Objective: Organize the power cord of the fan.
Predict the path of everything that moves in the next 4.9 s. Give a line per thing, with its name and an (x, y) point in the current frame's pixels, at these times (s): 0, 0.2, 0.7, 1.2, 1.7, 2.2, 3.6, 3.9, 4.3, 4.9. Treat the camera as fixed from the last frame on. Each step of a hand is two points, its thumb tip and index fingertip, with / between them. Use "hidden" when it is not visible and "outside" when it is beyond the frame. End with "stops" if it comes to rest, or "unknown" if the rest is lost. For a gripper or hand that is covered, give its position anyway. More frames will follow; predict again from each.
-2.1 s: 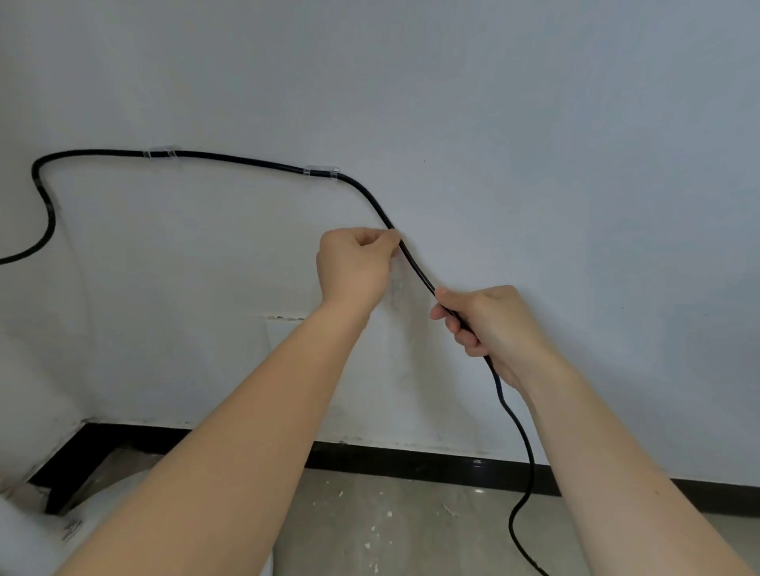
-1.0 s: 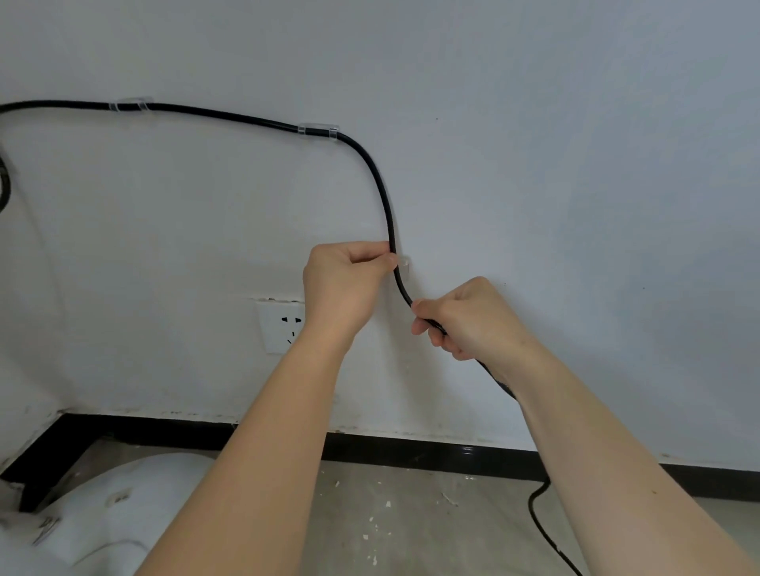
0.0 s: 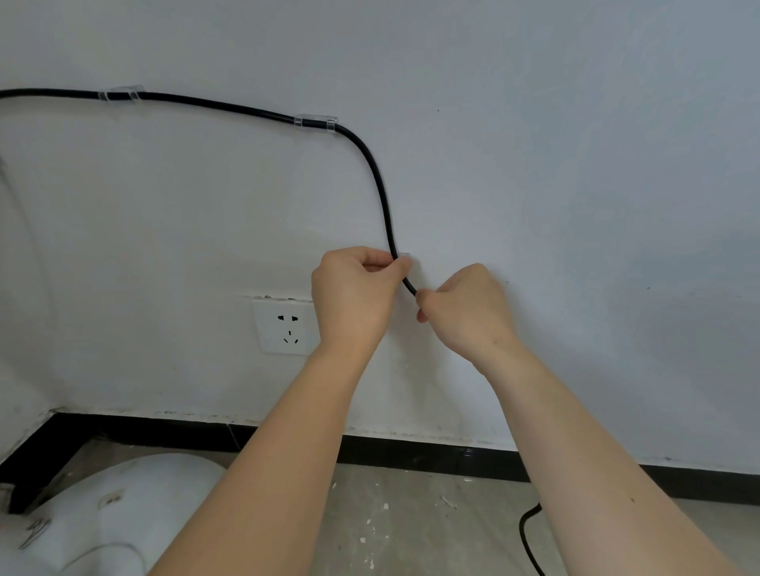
black power cord: (408, 285) (412, 283) (417, 278) (410, 281) (402, 289) (405, 303) (403, 331) (398, 335) (398, 314) (396, 317)
left hand: (406, 253)/(402, 260) (404, 251)/(404, 262) (403, 254)/(407, 260) (404, 254)/(405, 256) (402, 252)/(411, 255) (407, 254)/(418, 259) (402, 293)/(402, 290) (401, 295)/(401, 292) (402, 324)/(399, 333) (395, 332)/(395, 332)
right hand: (429, 298)/(433, 308) (436, 295)/(441, 303) (443, 282)/(463, 296) (421, 290)/(421, 321) (404, 290)/(394, 333) (409, 334)/(397, 355) (414, 361)/(407, 388) (406, 347)/(403, 378) (406, 350)/(405, 383) (407, 374)/(411, 406)

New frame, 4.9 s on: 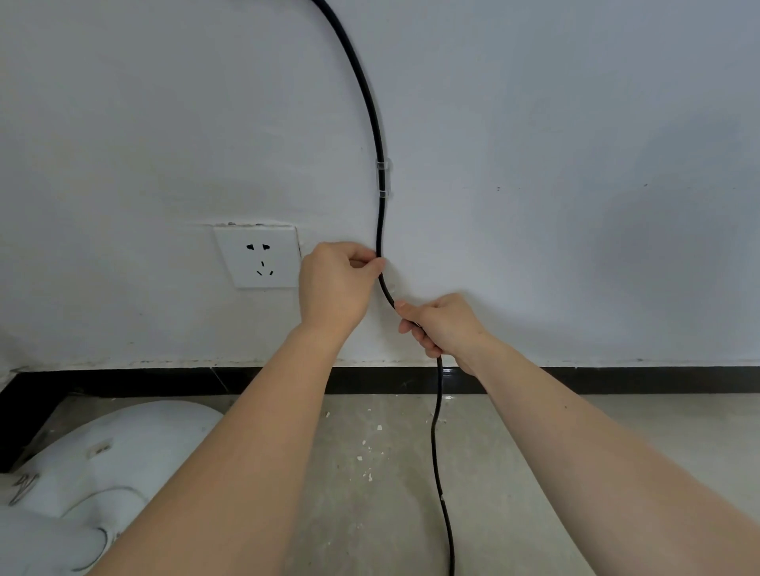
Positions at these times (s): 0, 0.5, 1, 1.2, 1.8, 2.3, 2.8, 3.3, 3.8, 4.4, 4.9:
black power cord: (379, 240) (377, 248) (374, 250) (372, 253) (373, 254) (379, 253) (384, 255) (385, 257) (385, 258) (389, 265) (389, 268)
left hand: (378, 256)/(379, 257) (383, 275)/(382, 280) (384, 281)/(387, 295) (381, 281)/(385, 295) (394, 276)/(384, 300) (391, 283)/(390, 294) (390, 283)/(385, 295) (392, 284)/(386, 298) (389, 281)/(387, 285) (344, 358)/(351, 363) (393, 439)/(401, 432)
right hand: (393, 299)/(400, 330) (403, 316)/(402, 338) (405, 310)/(410, 326) (407, 310)/(412, 329) (425, 304)/(421, 317) (421, 310)/(421, 328) (416, 330)/(418, 356) (409, 323)/(408, 349) (401, 325)/(399, 351) (394, 331)/(393, 352) (392, 337)/(385, 349)

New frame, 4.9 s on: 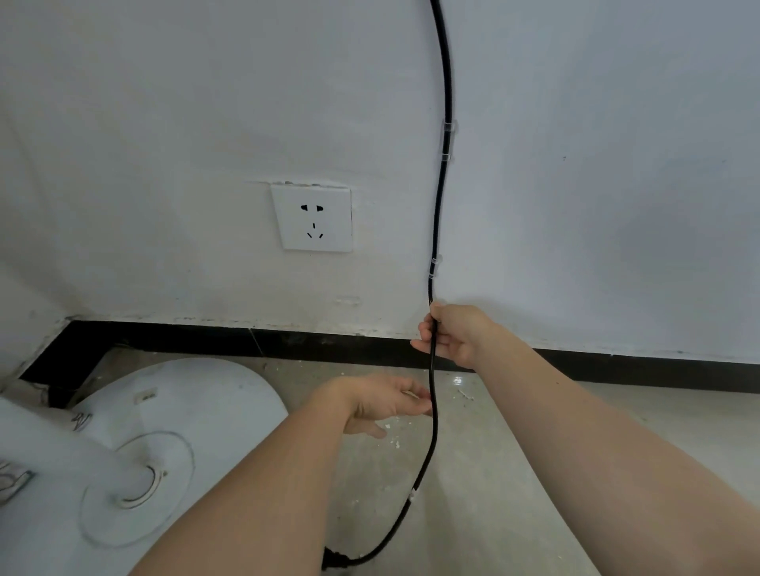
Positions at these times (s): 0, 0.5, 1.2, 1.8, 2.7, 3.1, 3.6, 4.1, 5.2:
black power cord: (435, 240) (436, 241) (440, 236) (438, 244) (445, 241) stops
left hand: (431, 406)/(437, 402) (361, 364)/(366, 376) (311, 302)/(322, 311) (342, 309)/(342, 320) (344, 296)/(336, 299) (344, 295)/(336, 298) (331, 296)/(320, 298) (331, 302)/(322, 300) (333, 301)/(326, 302)
right hand: (432, 309)/(426, 320) (428, 307)/(417, 322) (384, 307)/(378, 311) (384, 306)/(378, 309) (366, 297)/(363, 306) (364, 296)/(352, 307) (361, 302)/(355, 306) stops

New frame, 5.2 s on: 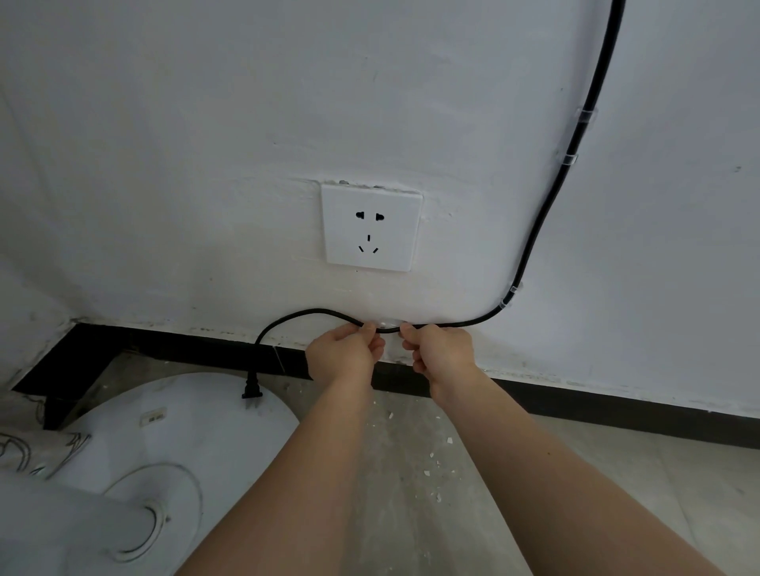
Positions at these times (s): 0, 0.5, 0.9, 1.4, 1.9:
right hand: (402, 329)/(401, 332) (402, 329)/(402, 334) (403, 328)/(402, 332) (419, 329)/(412, 334) (422, 324)/(423, 344)

